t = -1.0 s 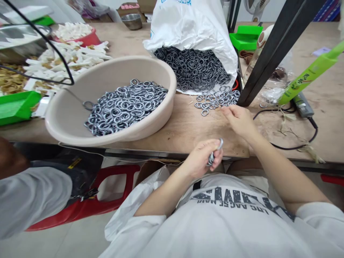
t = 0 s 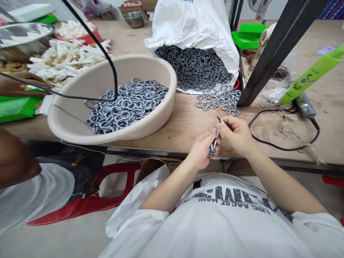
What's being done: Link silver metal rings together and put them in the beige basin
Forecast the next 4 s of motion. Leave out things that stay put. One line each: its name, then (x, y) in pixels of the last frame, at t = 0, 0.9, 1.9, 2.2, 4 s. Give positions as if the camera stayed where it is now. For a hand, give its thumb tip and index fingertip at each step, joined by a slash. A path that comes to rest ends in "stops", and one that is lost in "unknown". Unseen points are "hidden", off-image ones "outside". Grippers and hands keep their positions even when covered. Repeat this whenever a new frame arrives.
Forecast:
small knife with pale handle: (223, 122) (241, 118) (231, 123) (231, 128) (243, 115)
bunch of silver rings: (213, 145) (215, 152) (216, 141) (215, 143) hidden
left hand: (217, 128)/(217, 141) (220, 132)/(217, 145) (221, 129)/(223, 135) (221, 130)/(223, 139) (158, 97)/(162, 102)
right hand: (217, 126)/(217, 128) (230, 119)/(231, 127) (222, 124)/(221, 129) (224, 127)/(220, 129) (234, 116)/(233, 120)

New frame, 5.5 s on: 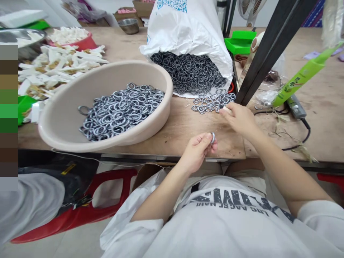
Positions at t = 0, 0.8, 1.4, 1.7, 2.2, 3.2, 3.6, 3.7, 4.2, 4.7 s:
small knife with pale handle: (227, 110) (221, 122) (229, 127) (216, 139) (223, 111) (212, 139) (211, 140) (210, 138) (209, 108) (225, 108)
bunch of silver rings: (212, 139) (206, 134) (214, 138) (211, 137) (210, 141) (208, 138) (208, 138) (206, 138) (195, 139) (195, 140)
left hand: (215, 135)/(217, 143) (208, 122)/(210, 128) (213, 127)/(214, 142) (210, 125)/(211, 140) (210, 134)/(212, 142) (207, 127)/(207, 141) (207, 128)/(207, 142) (207, 130)/(207, 143) (198, 129)/(201, 133) (200, 123)/(200, 129)
right hand: (220, 111)/(224, 113) (213, 123)/(214, 124) (219, 131)/(219, 132) (213, 144)/(222, 147) (218, 114)/(223, 112) (211, 142)/(216, 142) (208, 146)/(216, 148) (210, 138)/(218, 143) (207, 111)/(210, 107) (215, 110)/(218, 116)

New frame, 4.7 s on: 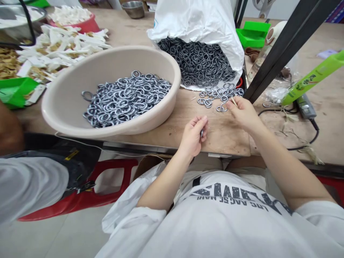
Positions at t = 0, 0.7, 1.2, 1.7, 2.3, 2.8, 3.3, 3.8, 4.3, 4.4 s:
small knife with pale handle: (234, 102) (235, 119) (223, 132) (219, 107) (230, 111) (229, 120) (224, 133) (221, 129) (207, 101) (213, 97)
bunch of silver rings: (202, 133) (221, 136) (219, 136) (206, 134) (210, 137) (220, 138) (219, 138) (214, 141) (198, 137) (193, 135)
silver metal ring: (219, 109) (219, 109) (219, 109) (220, 114) (221, 121) (223, 129) hidden hidden hidden hidden
left hand: (209, 115)/(207, 122) (227, 123)/(221, 135) (223, 123)/(220, 136) (210, 122)/(214, 125) (214, 118)/(217, 128) (227, 124)/(222, 138) (224, 125)/(219, 139) (221, 130)/(217, 143) (203, 127)/(206, 124) (197, 121)/(201, 124)
right hand: (223, 103)/(225, 110) (229, 123)/(227, 125) (221, 135)/(230, 141) (217, 109)/(220, 107) (222, 112)/(222, 119) (228, 125)/(225, 128) (222, 139)/(228, 144) (223, 128)/(229, 137) (204, 102)/(208, 100) (208, 99)/(211, 102)

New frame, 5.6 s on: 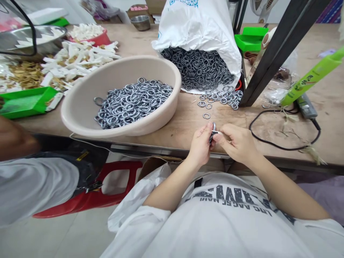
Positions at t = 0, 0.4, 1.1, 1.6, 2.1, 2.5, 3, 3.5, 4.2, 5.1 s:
small knife with pale handle: (217, 133) (217, 129) (217, 112) (228, 117) (221, 132) (231, 106) (222, 103) (225, 128) (220, 132) (204, 103)
bunch of silver rings: (212, 135) (211, 136) (199, 134) (214, 133) (216, 135) (201, 130) hidden hidden hidden hidden
small bunch of silver rings: hidden hidden hidden hidden hidden hidden (212, 108) (221, 128) (216, 131) (198, 127)
silver metal ring: (206, 116) (206, 116) (210, 115) (217, 124) hidden hidden hidden hidden hidden hidden
left hand: (213, 121)/(214, 134) (215, 125)/(213, 138) (200, 117)/(203, 123) (215, 120)/(216, 133) (219, 120)/(218, 131) (198, 113)/(201, 128) (171, 97)/(173, 100) (220, 125)/(220, 136) (216, 122)/(215, 134) (197, 123)/(202, 121)
right hand: (215, 137)/(225, 142) (219, 126)/(228, 135) (209, 114)/(211, 118) (221, 120)/(217, 122) (218, 137)/(230, 144) (220, 107)/(228, 115) (213, 104)/(215, 109) (217, 133)/(217, 126) (219, 136)/(224, 142) (202, 104)/(204, 103)

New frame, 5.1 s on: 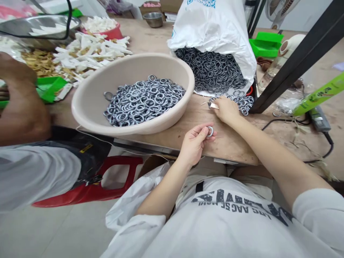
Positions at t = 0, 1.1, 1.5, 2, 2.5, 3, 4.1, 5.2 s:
small knife with pale handle: (214, 105) (256, 127) (248, 131) (247, 132) (246, 134) (250, 132) (243, 134) (241, 139)
small bunch of silver rings: (210, 131) (229, 129) (232, 132) (230, 131) (231, 133) (235, 134) (237, 136) (231, 137)
left hand: (210, 127)/(213, 125) (231, 127)/(229, 130) (236, 134)/(233, 125) (232, 132)/(231, 131) (236, 135)/(234, 133) (237, 132)/(235, 139) (245, 135)/(238, 143) (238, 135)/(233, 136)
right hand: (212, 107)/(214, 106) (244, 123)/(244, 126) (238, 128)/(237, 131) (237, 130)/(236, 132) (234, 134)/(233, 129) (238, 133)/(233, 129) (244, 134)/(248, 142) (233, 142)/(230, 130)

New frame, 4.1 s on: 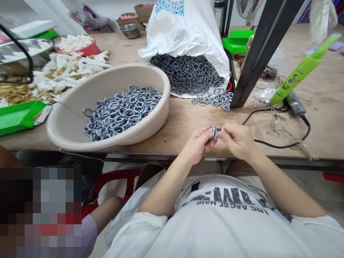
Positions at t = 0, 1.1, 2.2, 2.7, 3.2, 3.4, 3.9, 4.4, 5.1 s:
small knife with pale handle: (220, 130) (217, 134) (226, 126) (205, 119) (217, 128) (222, 128) (220, 130) (226, 126) (229, 125)
small bunch of silver rings: (213, 133) (208, 134) (201, 134) (194, 131) hidden hidden hidden hidden hidden
handful of loose silver rings: hidden hidden hidden hidden hidden hidden hidden (166, 63) (195, 95)
left hand: (219, 130)/(216, 139) (212, 131)/(211, 133) (206, 134)/(204, 131) (198, 116)/(200, 116) unknown
right hand: (219, 129)/(227, 137) (210, 139)/(207, 128) (221, 127)/(226, 122) (197, 123)/(198, 118) (213, 130)/(212, 128) (219, 131)/(218, 131) (220, 133)/(217, 131) (225, 128)/(222, 128) (227, 127)/(224, 128)

